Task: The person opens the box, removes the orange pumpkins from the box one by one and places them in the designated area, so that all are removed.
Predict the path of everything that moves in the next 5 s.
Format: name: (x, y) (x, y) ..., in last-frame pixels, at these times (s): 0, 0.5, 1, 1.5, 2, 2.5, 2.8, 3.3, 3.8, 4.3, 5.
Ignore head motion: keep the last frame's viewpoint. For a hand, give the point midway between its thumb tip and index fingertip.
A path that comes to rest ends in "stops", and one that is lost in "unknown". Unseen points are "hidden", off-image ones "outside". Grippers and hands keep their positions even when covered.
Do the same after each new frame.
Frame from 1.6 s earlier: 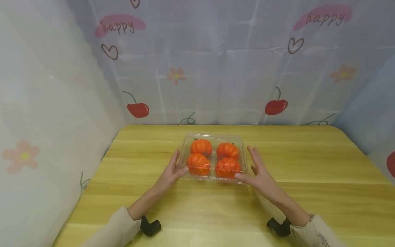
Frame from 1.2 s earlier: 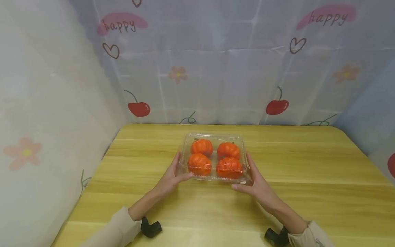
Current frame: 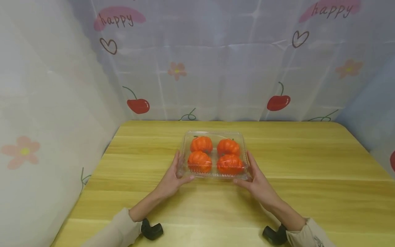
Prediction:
right hand: (242, 163) (243, 162) (244, 163) (245, 162) (245, 163) (244, 164) (247, 158) (234, 142) (228, 144) stops

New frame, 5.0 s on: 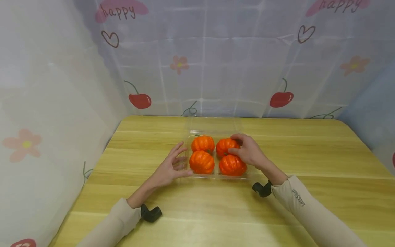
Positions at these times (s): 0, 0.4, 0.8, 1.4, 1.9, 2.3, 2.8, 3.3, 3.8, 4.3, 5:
small orange pumpkin: (228, 147) (229, 145) (234, 140) (235, 140) (237, 138) (239, 138) (241, 140) (246, 143) (256, 146) (264, 147) (266, 149)
right hand: (231, 144) (233, 142) (237, 137) (239, 138) (240, 138) (242, 138) (243, 141) (248, 141) (259, 148) (267, 145) (267, 147)

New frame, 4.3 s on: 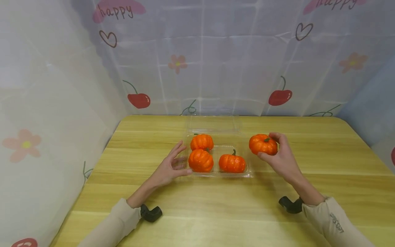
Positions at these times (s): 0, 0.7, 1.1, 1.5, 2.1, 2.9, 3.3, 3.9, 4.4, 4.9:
right hand: (265, 143) (265, 145) (265, 148) (266, 150) (266, 150) (256, 145) (234, 152) (230, 154) (231, 156) (229, 157)

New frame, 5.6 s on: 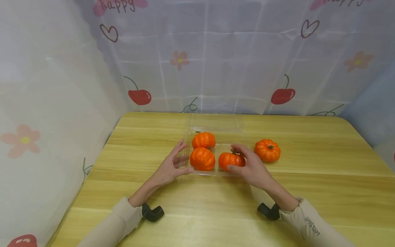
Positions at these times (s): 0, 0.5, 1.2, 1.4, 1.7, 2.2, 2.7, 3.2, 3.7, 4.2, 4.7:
small orange pumpkin: (232, 162) (232, 159) (238, 156) (241, 156) (246, 154) (258, 153) (280, 147) (292, 147) (298, 150) (295, 152) (293, 153)
right hand: (230, 156) (231, 155) (239, 155) (241, 155) (247, 154) (259, 154) (280, 147) (292, 145) (300, 149) (298, 151) (295, 154)

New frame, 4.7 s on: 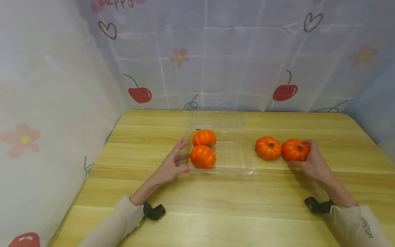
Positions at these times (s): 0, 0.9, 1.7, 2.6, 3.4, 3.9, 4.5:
right hand: (297, 151) (297, 153) (265, 155) (212, 149) (203, 152) stops

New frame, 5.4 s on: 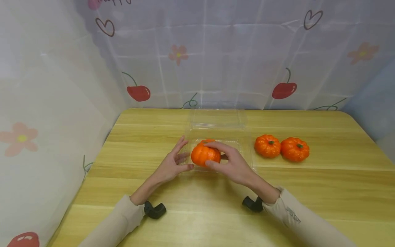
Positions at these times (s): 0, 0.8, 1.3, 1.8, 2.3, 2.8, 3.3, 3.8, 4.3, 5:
small orange pumpkin: (206, 156) (219, 157) (231, 156) (245, 157) (251, 161) (261, 161) (277, 164) (273, 168) stops
right hand: (206, 154) (218, 158) (230, 160) (244, 159) (251, 165) (262, 167) (278, 169) (272, 171) (273, 174) (275, 174)

